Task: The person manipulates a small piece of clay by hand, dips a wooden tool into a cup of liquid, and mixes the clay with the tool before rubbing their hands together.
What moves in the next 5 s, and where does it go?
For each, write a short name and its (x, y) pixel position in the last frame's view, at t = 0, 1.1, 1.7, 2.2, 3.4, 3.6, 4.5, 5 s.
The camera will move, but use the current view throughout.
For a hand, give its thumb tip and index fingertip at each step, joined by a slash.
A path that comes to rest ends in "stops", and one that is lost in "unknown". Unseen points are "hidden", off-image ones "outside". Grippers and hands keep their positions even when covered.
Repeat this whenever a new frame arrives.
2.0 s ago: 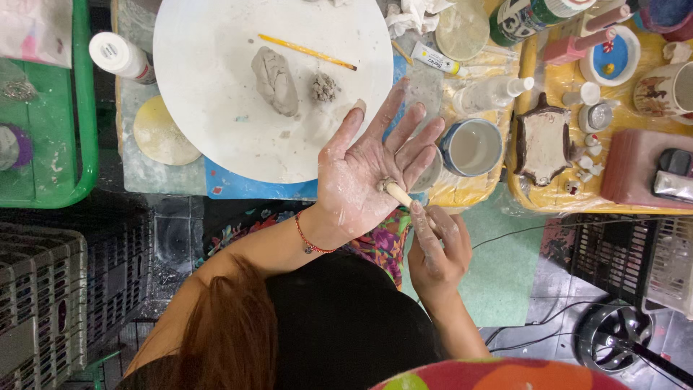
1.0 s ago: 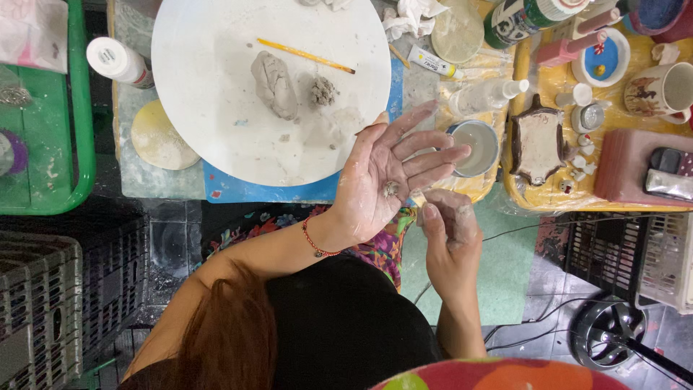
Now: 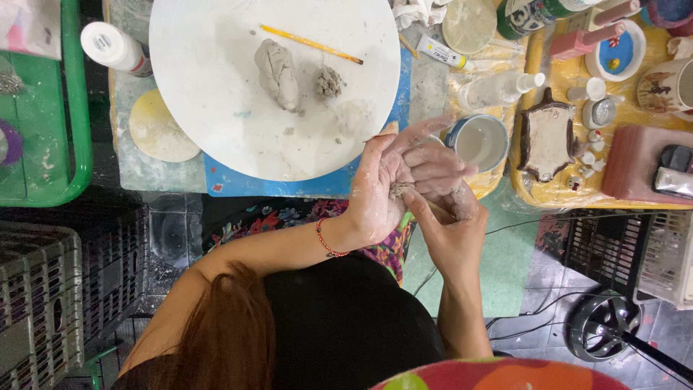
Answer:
wooden stirring tool: (435, 209) (438, 168) stops
small piece of gray clay: (398, 190) hidden (372, 164) (355, 172) hidden hidden hidden hidden
crumbly gray clay ball: (328, 82) (328, 82) (328, 82) (328, 82) (317, 67) (335, 62) (334, 168) (351, 186)
left hand: (388, 126)/(450, 124) (361, 101)/(401, 78) (324, 98)/(392, 64) (290, 127)/(374, 86) (171, 115)/(203, 40) (178, 101)/(219, 26) (285, 124)/(343, 136) (299, 135)/(377, 127)
right hand: (411, 194)/(420, 179) (433, 169)/(441, 166) (371, 190)/(388, 161) (360, 171)/(362, 167) (313, 74)/(315, 59) (327, 84)/(330, 69) (331, 176)/(332, 146) (348, 198)/(346, 167)

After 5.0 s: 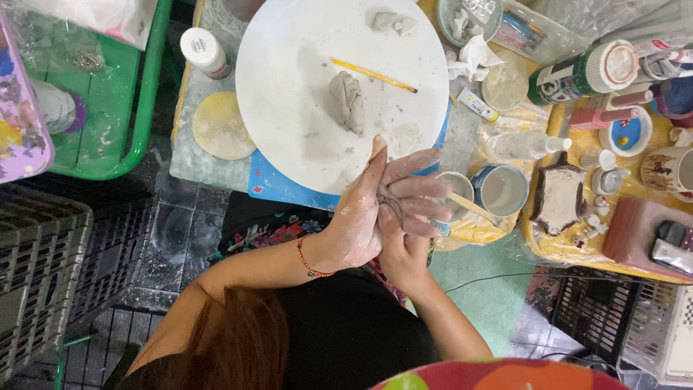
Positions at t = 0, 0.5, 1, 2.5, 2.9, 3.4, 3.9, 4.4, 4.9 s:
crumbly gray clay ball: (390, 206) (422, 217) (414, 217) (410, 215) (393, 206) (312, 183) (258, 148) (266, 150) (336, 209)
left hand: (373, 148)/(437, 155) (426, 161)/(477, 167) (432, 163)/(486, 172) (418, 176)/(431, 180) (387, 149)/(437, 174) (277, 148)/(324, 168) (205, 105)/(256, 112) (216, 107)/(263, 115) (326, 158)/(375, 167)
right hand: (386, 215)/(389, 188) (413, 241)/(446, 187) (417, 223)/(426, 181) (412, 213)/(416, 192) (414, 225)/(420, 165) (386, 94)/(399, 78) (349, 67)/(351, 48) (373, 50)/(379, 52) (340, 226)/(341, 206)

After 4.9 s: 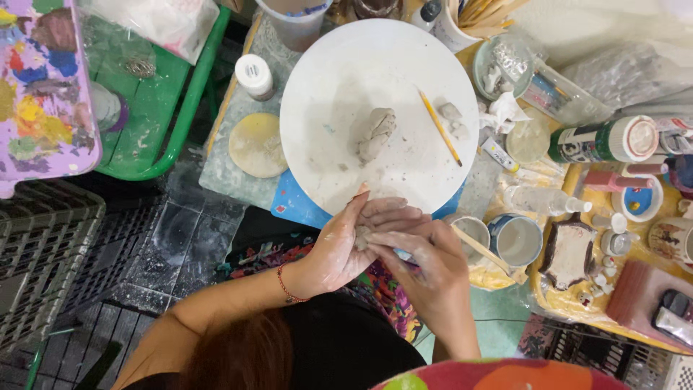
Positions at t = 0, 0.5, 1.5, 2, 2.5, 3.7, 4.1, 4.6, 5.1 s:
crumbly gray clay ball: (364, 236) (288, 194) (289, 187) (307, 193) (300, 187) (382, 212) hidden hidden hidden
blue and white mug: (515, 239) (515, 239) (515, 239) (515, 239) (515, 239) (515, 239) (515, 239) (496, 235) (544, 265)
round white turntable: (379, 121) (360, 111) (370, 112) stops
left hand: (361, 186)/(406, 201) (267, 151)/(312, 144) (263, 144)/(310, 131) (288, 146)/(339, 135) (277, 147)/(324, 132) (376, 165)/(407, 188) (456, 184)/(436, 215) (495, 223)/(478, 240) (465, 258)/(493, 219)
right hand: (374, 254)/(381, 234) (392, 138)/(406, 124) (347, 188)/(353, 179) (329, 203)/(330, 193) (374, 189)/(379, 174) (393, 231)/(418, 215) (504, 281)/(504, 282) (510, 245)/(516, 226) (553, 283)/(582, 263)

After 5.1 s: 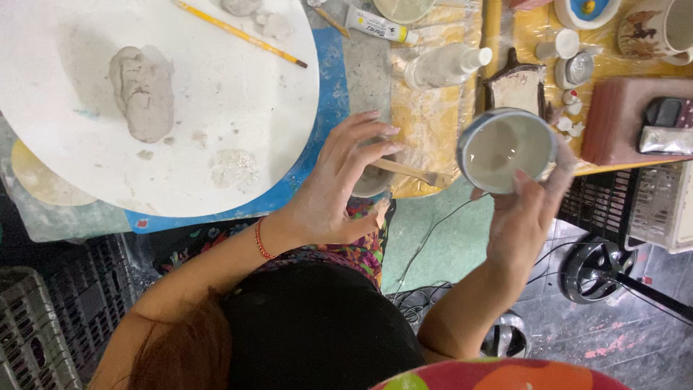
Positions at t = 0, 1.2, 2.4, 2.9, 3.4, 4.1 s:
wooden stirring tool: (406, 170) (406, 170) (406, 170) (409, 172) (400, 202) (389, 107)
blue and white mug: (506, 152) (403, 176) (444, 170) (502, 185) (498, 190) (463, 184)
left hand: (388, 204)/(395, 146) (386, 206)/(366, 126) (395, 203)/(391, 139) (376, 185)/(383, 164) (403, 223)/(408, 184) (373, 157)/(397, 138)
right hand: (520, 175)/(554, 131) (413, 204)/(462, 161) (470, 192)/(481, 141) (526, 218)/(544, 167) (524, 222)/(532, 172) (481, 209)/(507, 158)

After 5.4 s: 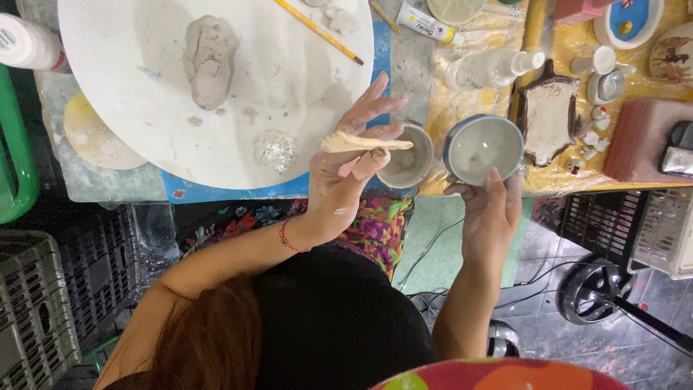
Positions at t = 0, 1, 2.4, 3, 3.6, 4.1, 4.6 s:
wooden stirring tool: (366, 143) (466, 202) (485, 209) (494, 204) (441, 212) (417, 180) (462, 175)
large gray clay lump: (210, 62) (210, 62) (406, 171) (402, 172) (393, 167) (398, 163) (411, 169)
blue and white mug: (484, 151) (471, 142) stops
left hand: (386, 155)/(400, 151) (242, 89)/(129, 11) (446, 171)/(418, 183) (411, 191)/(420, 156) (403, 197)/(407, 134) (407, 198)/(406, 132) (404, 218)/(396, 132)
right hand: (496, 172)/(495, 149) (485, 213)/(482, 200) (505, 217)/(499, 206) (529, 224)/(510, 204) (503, 237)/(448, 228) (519, 208)/(459, 217) (543, 158)/(509, 182)

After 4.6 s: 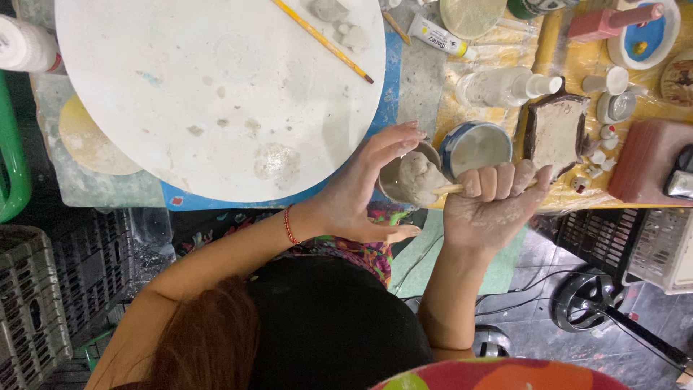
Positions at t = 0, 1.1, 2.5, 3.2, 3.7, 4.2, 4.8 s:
wooden stirring tool: (471, 186) (313, 261) (420, 193) stops
large gray clay lump: (419, 178) (327, 158) (223, 91) (251, 132) (247, 150) (256, 104) (70, 234)
small gray cup: (408, 173) (413, 177) (413, 177) (421, 161) (429, 131) (427, 183) (427, 183)
left hand: (414, 228)/(412, 142) (310, 93)/(307, 157) (125, 43)/(216, 55) (219, 76)/(219, 31) (184, 77)/(224, 147) (224, 64)/(248, 20) unknown
right hand: (551, 174)/(517, 195) (304, 341)/(325, 298) (454, 236)/(449, 202) (411, 179)/(428, 179) (412, 169)/(424, 156) (424, 215)/(446, 187) unknown

